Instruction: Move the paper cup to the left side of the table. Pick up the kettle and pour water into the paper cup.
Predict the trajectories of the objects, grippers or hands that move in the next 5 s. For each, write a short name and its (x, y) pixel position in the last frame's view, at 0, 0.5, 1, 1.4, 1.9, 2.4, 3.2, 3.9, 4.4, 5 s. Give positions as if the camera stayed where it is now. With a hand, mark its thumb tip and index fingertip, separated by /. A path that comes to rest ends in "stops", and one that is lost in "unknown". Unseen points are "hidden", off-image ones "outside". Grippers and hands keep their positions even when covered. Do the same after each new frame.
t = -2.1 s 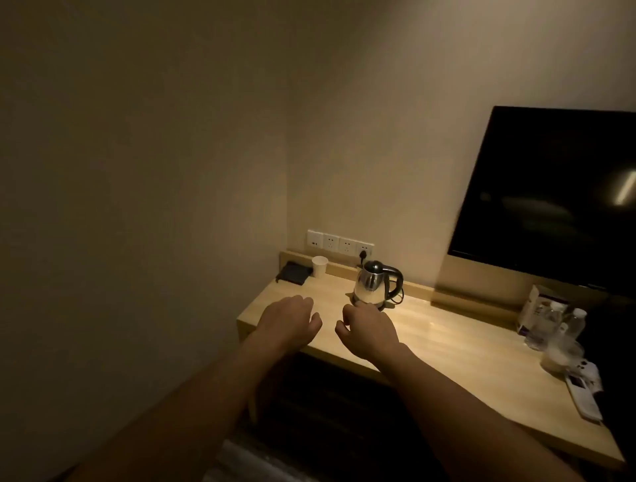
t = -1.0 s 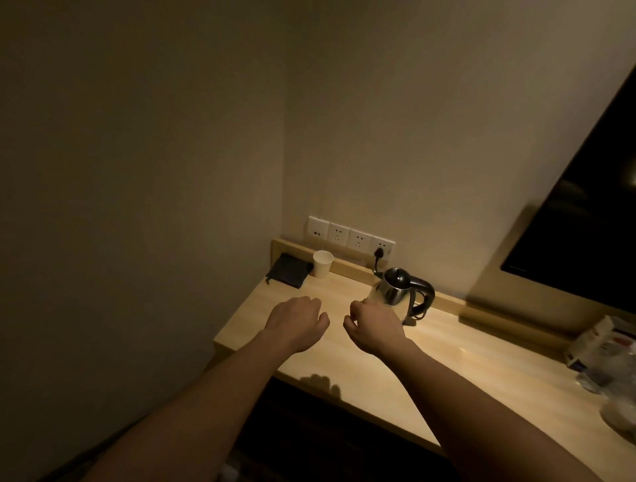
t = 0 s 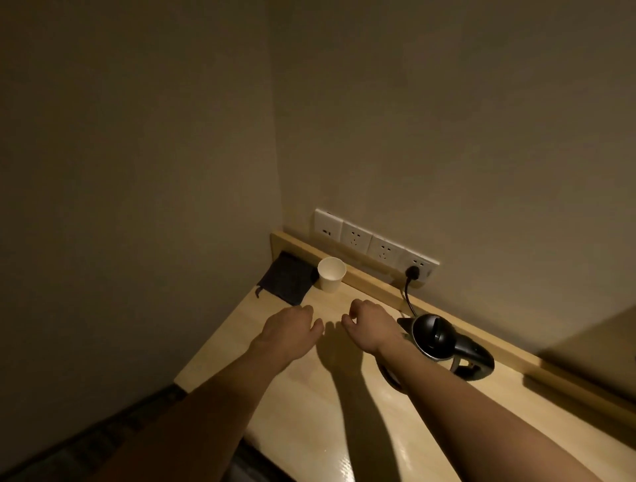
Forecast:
white paper cup: (331, 273) (331, 273) (332, 272) (325, 293) (314, 320) stops
steel electric kettle with black handle: (429, 348) (429, 348) (429, 348) (429, 348) (429, 348) (429, 348) (424, 347) (404, 335) (371, 331) (363, 336)
left hand: (320, 316)/(309, 322) (324, 284)/(315, 276) (327, 280)/(325, 261) (320, 303)/(315, 283) (308, 334)/(303, 308) (304, 336)/(294, 304) (436, 373)/(411, 353) (421, 361)/(396, 329) (380, 355)/(358, 328) (368, 352)/(351, 335)
right hand: (342, 313)/(350, 314) (338, 279)/(347, 274) (330, 284)/(343, 271) (323, 305)/(338, 290) (310, 335)/(328, 318) (325, 334)/(343, 313) (452, 359)/(450, 325) (428, 346)/(428, 316) (384, 330)/(383, 301) (363, 325)/(364, 300)

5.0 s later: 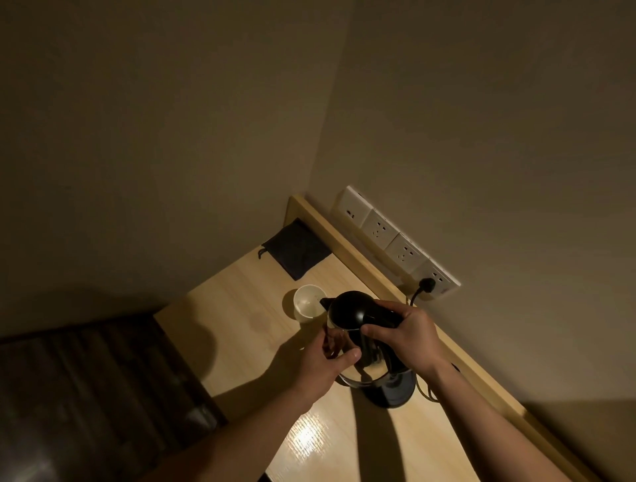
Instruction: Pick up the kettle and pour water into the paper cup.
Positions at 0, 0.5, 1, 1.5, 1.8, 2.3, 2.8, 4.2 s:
steel electric kettle with black handle: (358, 334) (358, 337) (363, 341) (364, 340) (367, 341) (368, 340) (368, 339) (408, 357)
left hand: (360, 354)/(346, 329) (357, 352)/(347, 337) (362, 354)/(353, 341) (360, 352)/(352, 338) (361, 349)/(353, 337) (363, 347)/(356, 337) (363, 345)/(357, 338) (412, 387)/(401, 350)
right hand: (364, 327)/(373, 300) (361, 326)/(371, 299) (364, 325)/(373, 301) (362, 323)/(372, 301) (361, 320)/(372, 298) (361, 318)/(372, 297) (358, 313)/(369, 292) (432, 378)/(447, 350)

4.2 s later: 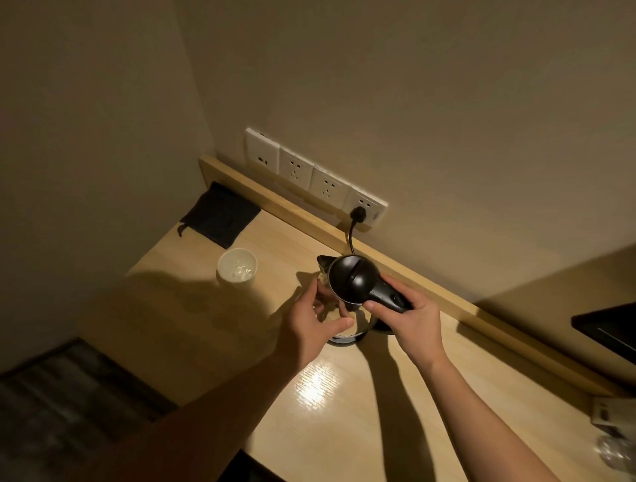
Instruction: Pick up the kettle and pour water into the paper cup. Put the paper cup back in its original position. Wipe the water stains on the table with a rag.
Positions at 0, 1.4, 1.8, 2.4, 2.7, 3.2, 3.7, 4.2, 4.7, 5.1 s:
white paper cup: (237, 268) (237, 268) (238, 267) (261, 234) (271, 217) stops
steel electric kettle with black handle: (350, 293) (366, 300) stops
dark gray rag: (220, 215) (220, 215) (220, 215) (220, 215) (220, 215) (220, 215) (225, 216) (224, 215) (222, 216) (204, 239)
left hand: (351, 322)/(336, 289) (226, 296)/(215, 248) (230, 285)/(236, 252) (248, 249)/(257, 222) (260, 230)/(269, 203) (264, 225)/(271, 202) (233, 223)/(237, 207) (240, 226)/(246, 202) (240, 228)/(244, 201) (219, 251)/(224, 222)
right hand: (367, 308)/(379, 276) (240, 297)/(271, 258) (226, 277)/(253, 260) (258, 245)/(273, 227) (267, 230)/(284, 212) (269, 226)/(286, 210) (210, 332)/(271, 300) (207, 342)/(268, 311) stops

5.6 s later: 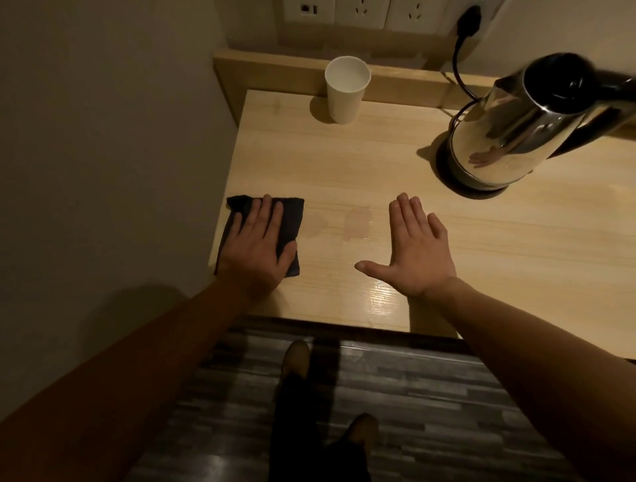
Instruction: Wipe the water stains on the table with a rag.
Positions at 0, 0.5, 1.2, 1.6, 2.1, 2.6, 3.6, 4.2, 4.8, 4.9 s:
dark gray rag: (261, 236) (264, 287) (336, 157) (334, 159) (337, 158) (334, 197) (340, 324) (387, 155) (382, 210) (380, 227)
left hand: (291, 241)/(274, 205) (280, 290)/(272, 259) (359, 155)/(341, 130) (284, 178)/(269, 151) (282, 191)/(269, 159) (282, 191)/(269, 158) (311, 221)/(292, 185) stops
right hand: (356, 257)/(398, 198) (358, 258)/(398, 198) (357, 254)/(396, 196) (362, 233)/(392, 192) (297, 150)/(316, 124) (296, 194)/(307, 161) (332, 293)/(319, 309) (356, 152)/(368, 128) (349, 218)/(358, 184) (348, 237)/(356, 201)

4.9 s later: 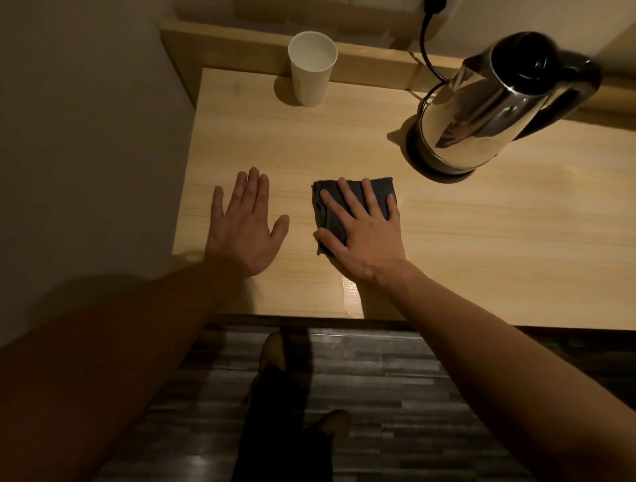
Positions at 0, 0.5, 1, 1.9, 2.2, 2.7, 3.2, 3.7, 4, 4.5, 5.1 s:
dark gray rag: (354, 216) (353, 288) (421, 211) (380, 183) (392, 222) (400, 284) (479, 215) (447, 209) (446, 235) (445, 284) (387, 328)
left hand: (283, 212)/(259, 174) (283, 215)/(260, 175) (337, 239)/(316, 201) (334, 238)/(315, 202) (337, 234)/(316, 195) (335, 236)/(314, 199) (363, 253)/(346, 214) (360, 254)/(344, 215) (362, 251)/(345, 213) (363, 252)/(346, 212) (359, 274)/(374, 289)
right hand: (321, 227)/(328, 189) (334, 305)/(331, 276) (429, 180)/(404, 191) (352, 194)/(358, 159) (364, 235)/(371, 197) (384, 299)/(380, 268) (494, 202)/(467, 210) (418, 219)/(428, 184) (420, 250)/(427, 211) (427, 305)/(427, 269) (445, 270)/(369, 295)

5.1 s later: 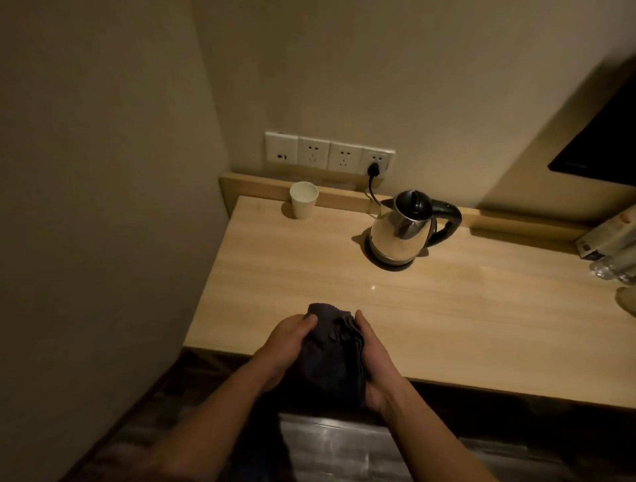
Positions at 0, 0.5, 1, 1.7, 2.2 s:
dark gray rag: (331, 356) (275, 268) (257, 225) (259, 210) (258, 208)
left hand: (313, 315)/(324, 327) (251, 242)/(251, 248) (238, 204)/(242, 206) (245, 211)/(239, 197) (252, 208)/(248, 195)
right hand: (356, 308)/(315, 324) (286, 248)/(282, 253) (276, 208)/(272, 218) (258, 223)/(275, 205) (258, 216)/(271, 202)

